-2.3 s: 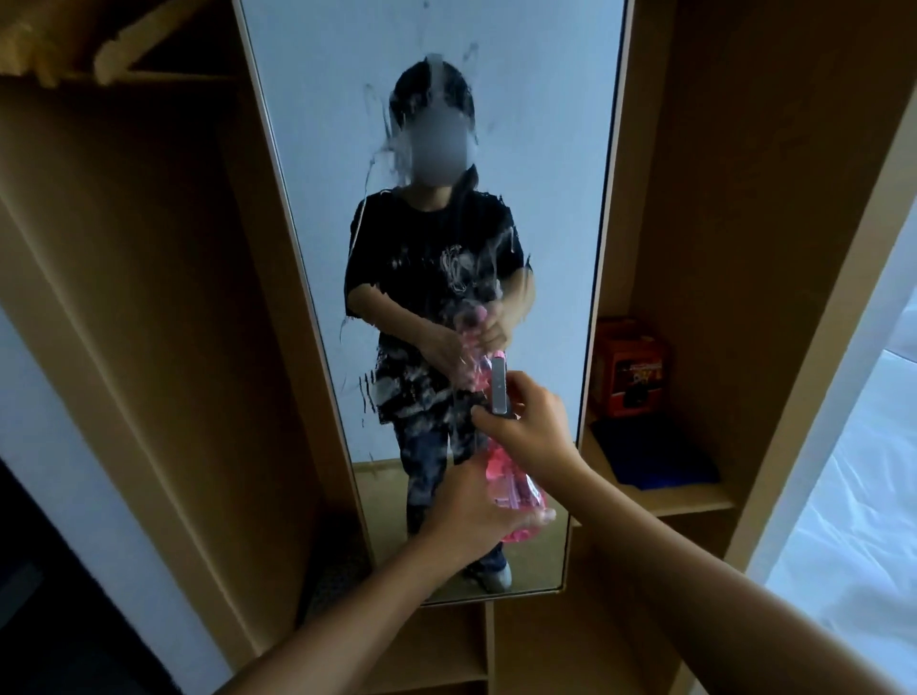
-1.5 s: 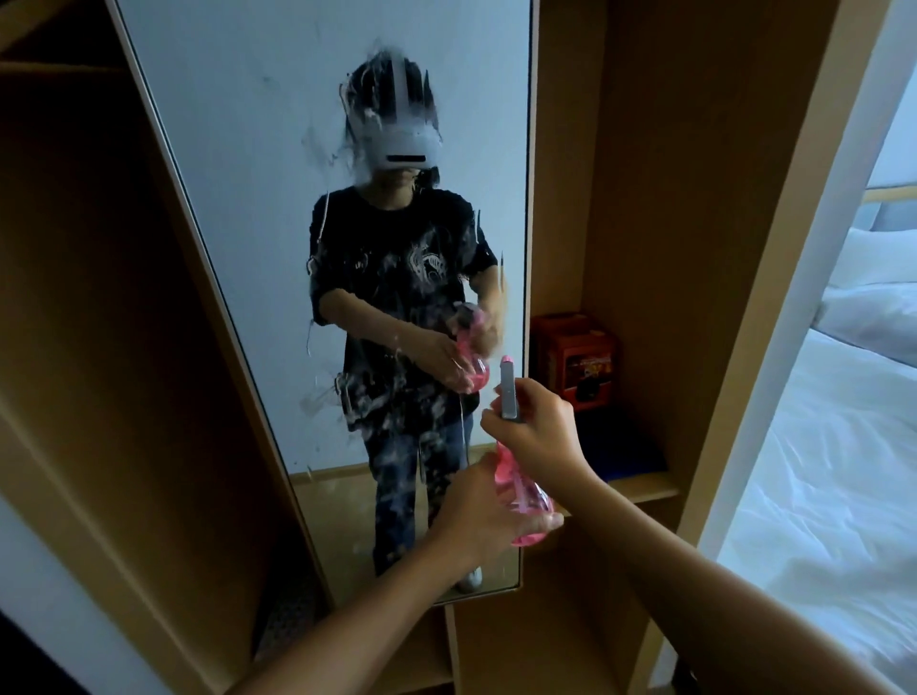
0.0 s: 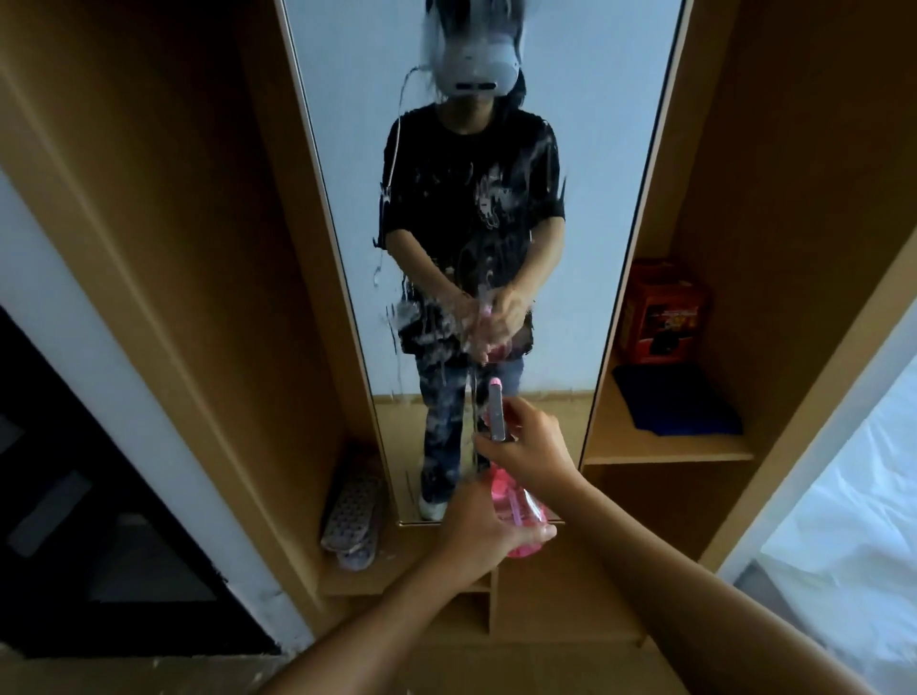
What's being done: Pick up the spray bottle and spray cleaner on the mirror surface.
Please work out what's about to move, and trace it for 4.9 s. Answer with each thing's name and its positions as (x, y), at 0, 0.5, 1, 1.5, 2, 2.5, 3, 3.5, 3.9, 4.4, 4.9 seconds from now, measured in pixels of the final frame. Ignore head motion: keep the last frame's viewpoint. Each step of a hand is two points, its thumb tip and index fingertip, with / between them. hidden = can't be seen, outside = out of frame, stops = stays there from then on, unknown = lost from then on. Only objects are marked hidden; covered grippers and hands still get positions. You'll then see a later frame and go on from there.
pink spray bottle: (510, 490) (446, 492) (406, 506) (404, 551) (426, 562) (471, 551) (520, 556) (572, 564) (571, 587) (553, 604) (493, 604)
left hand: (557, 529)/(539, 496) (491, 529)/(474, 495) (449, 543)/(431, 518) (447, 591)/(426, 542) (464, 606)/(447, 563) (507, 599)/(493, 558) (557, 601)/(543, 575) (609, 608)/(599, 582) (612, 631)/(597, 602) (594, 648)/(569, 614) (534, 649)/(512, 614)
right hand: (472, 439)/(483, 422) (408, 441)/(424, 427) (370, 454)/(385, 441) (374, 498)/(387, 486) (395, 507)/(409, 493) (440, 492)/(456, 482) (488, 492)/(508, 491) (542, 499)/(557, 493) (541, 523)/(555, 519) (517, 545)/(533, 542) (459, 550)/(477, 550)

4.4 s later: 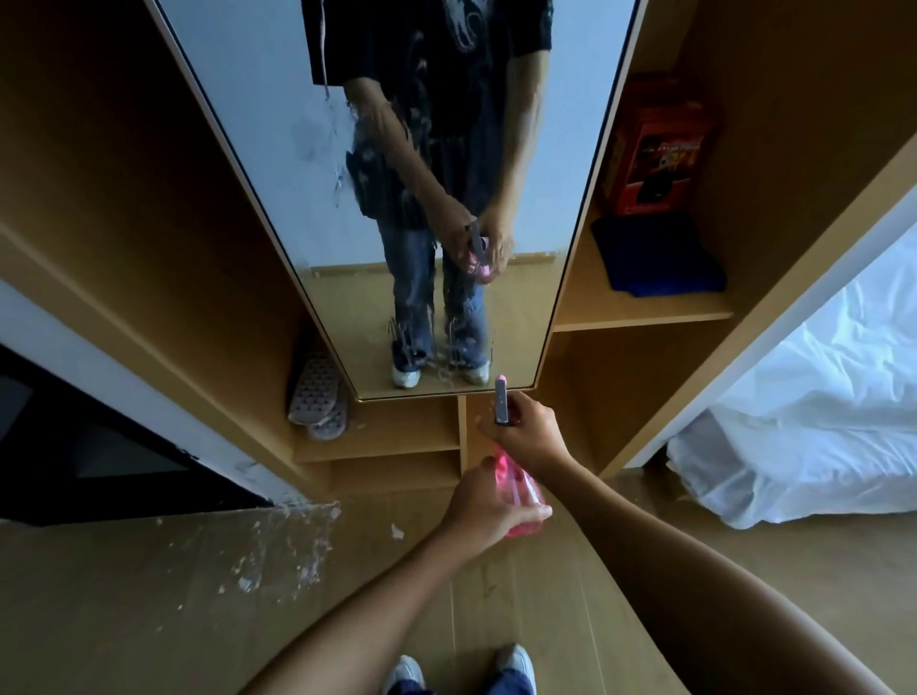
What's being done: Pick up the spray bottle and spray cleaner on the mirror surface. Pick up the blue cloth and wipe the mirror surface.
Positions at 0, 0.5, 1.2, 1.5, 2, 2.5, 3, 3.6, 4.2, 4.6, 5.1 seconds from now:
pink spray bottle: (513, 474) (446, 478) (374, 498) (394, 500) (455, 503) (515, 497) (599, 438) (704, 341) (651, 232) (616, 217) (601, 216)
left hand: (552, 512)/(529, 480) (492, 517)/(471, 485) (422, 531)/(403, 498) (436, 536)/(419, 504) (497, 541)/(482, 507) (548, 535)/(532, 508) (628, 478)/(615, 455) (726, 402)/(705, 344) (650, 300)/(638, 257) (609, 277)/(610, 240) (596, 259)/(588, 234)
right hand: (476, 420)/(494, 416) (414, 429)/(434, 427) (347, 451)/(371, 443) (375, 449)/(392, 446) (434, 443)/(450, 446) (487, 436)/(504, 442) (554, 396)/(578, 354) (659, 308)/(704, 275) (654, 211)/(666, 205) (625, 203)/(622, 198) (609, 205)/(602, 199)

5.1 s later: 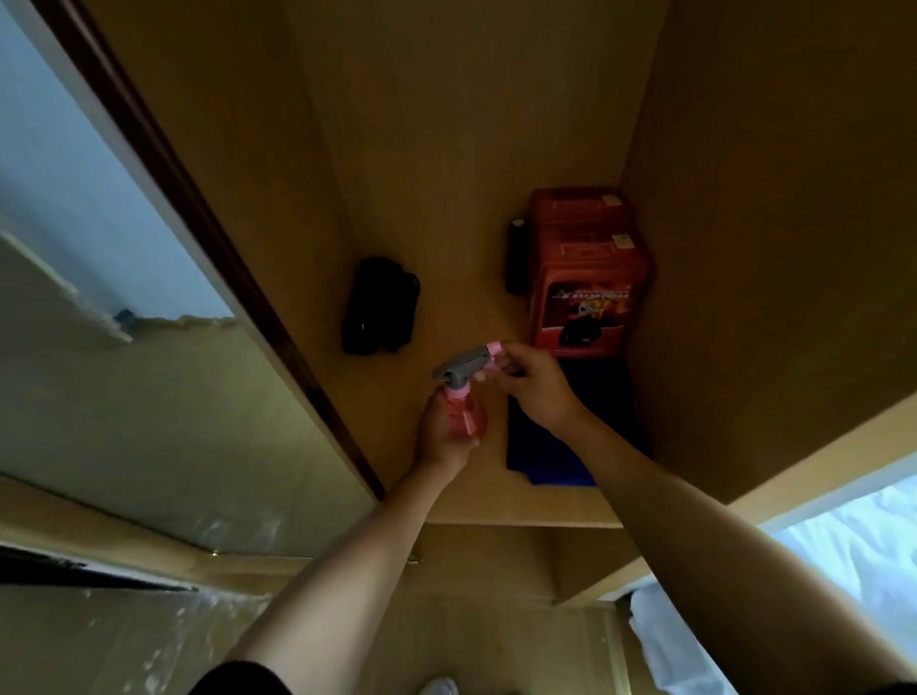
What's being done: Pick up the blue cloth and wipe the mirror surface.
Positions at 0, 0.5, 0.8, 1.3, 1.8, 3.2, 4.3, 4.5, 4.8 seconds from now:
folded blue cloth: (570, 423) (570, 421) (573, 422) (575, 431) (570, 486) (518, 519) hidden hidden hidden
left hand: (480, 432)/(473, 399) (523, 446)/(516, 430) (549, 414)/(549, 378) (548, 433)/(546, 398) (545, 503)/(538, 455) (465, 485)/(458, 452) unknown
right hand: (488, 376)/(484, 364) (556, 396)/(570, 365) (562, 405)/(570, 371) (561, 417)/(568, 384) (555, 472)/(564, 432) (567, 471)/(600, 454) unknown

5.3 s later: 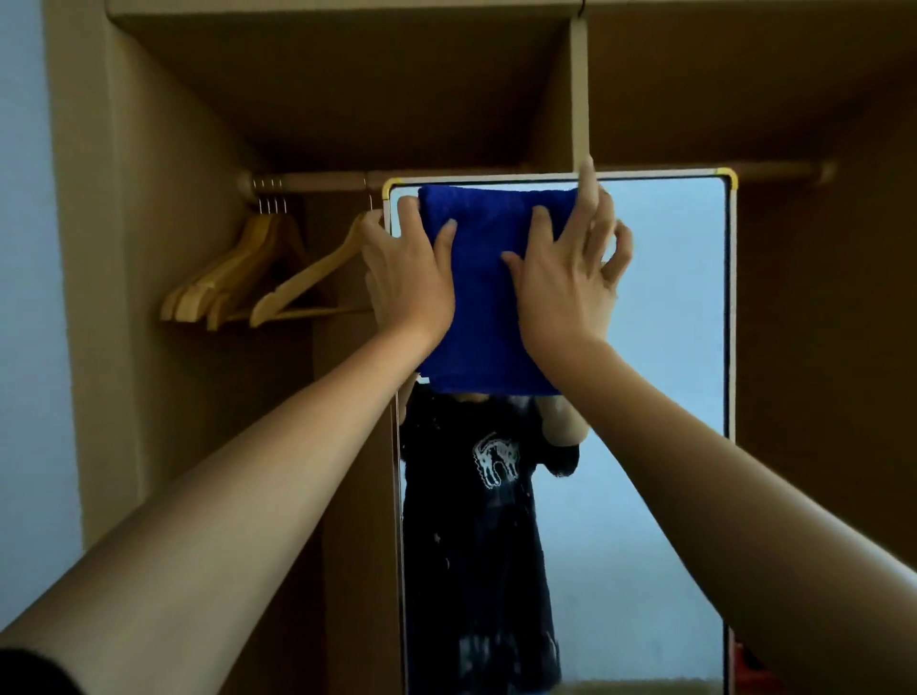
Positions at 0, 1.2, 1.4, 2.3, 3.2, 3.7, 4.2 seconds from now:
folded blue cloth: (497, 289) (479, 281) (478, 322) (478, 328) (575, 272) (550, 351) (626, 265)
left hand: (448, 219)/(419, 211) (362, 220)/(398, 259) (365, 231)/(396, 264) (368, 250)/(402, 297) (381, 249)/(399, 292) (389, 253)/(405, 292) (389, 255)/(406, 295)
right hand: (516, 251)/(544, 215) (408, 261)/(441, 195) (410, 308)/(437, 240) (413, 315)/(439, 247) (513, 238)/(551, 179) (489, 339)/(510, 273) (567, 229)/(609, 172)

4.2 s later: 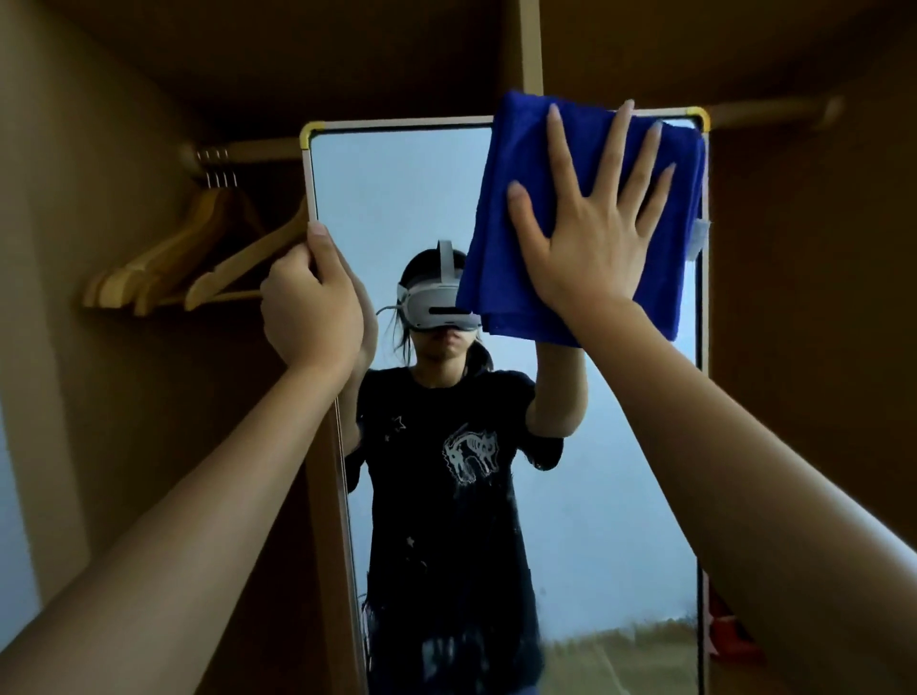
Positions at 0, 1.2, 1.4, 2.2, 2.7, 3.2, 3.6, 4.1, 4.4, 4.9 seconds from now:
folded blue cloth: (585, 222) (569, 320) (598, 382) (600, 353) (614, 469) (630, 574) (627, 483) (587, 606) (522, 488) (475, 668)
left hand: (312, 222)/(340, 268) (304, 217)/(333, 247) (300, 217)/(327, 244) (339, 296)/(326, 285) (331, 394)/(335, 397) (328, 433)/(333, 442) (343, 515)/(350, 519) (339, 523)/(352, 532) stops
right hand: (515, 183)/(562, 113) (496, 306)/(515, 230) (526, 377)/(535, 305) (530, 328)/(556, 260) (544, 439)/(575, 377) (562, 547)/(588, 483) (560, 456)/(587, 397) (517, 586)/(541, 518) (450, 467)/(480, 407) (414, 671)/(422, 596)

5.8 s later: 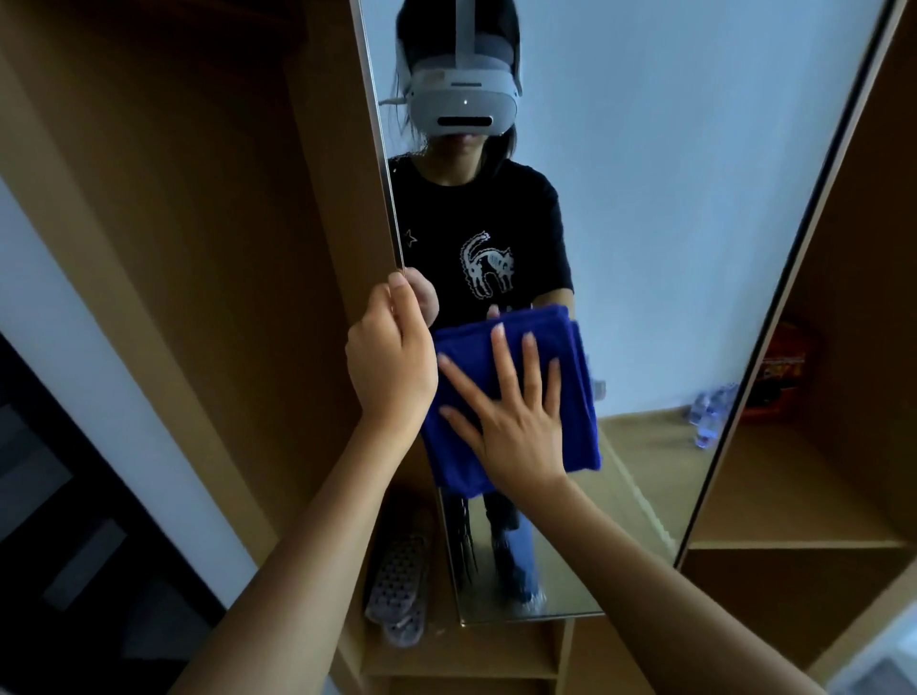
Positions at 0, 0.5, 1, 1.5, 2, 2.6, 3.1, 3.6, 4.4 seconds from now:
folded blue cloth: (510, 400) (525, 388) (608, 373) (676, 372) (712, 289) (693, 369) (683, 398) (639, 512) (635, 517)
left hand: (392, 280)/(419, 296) (417, 284)/(421, 290) (569, 385)/(558, 330) (636, 378)/(625, 325) (657, 285)/(640, 222) (642, 368)/(636, 317) (633, 394)/(641, 357) (613, 509)/(609, 475) (614, 521)/(611, 484)
right hand: (447, 402)/(450, 343) (463, 393)/(470, 340) (567, 370)/(577, 319) (663, 361)/(691, 309) (696, 271)/(732, 208) (668, 352)/(697, 300) (667, 378)/(697, 333) (630, 494)/(652, 460) (632, 504)/(652, 473)

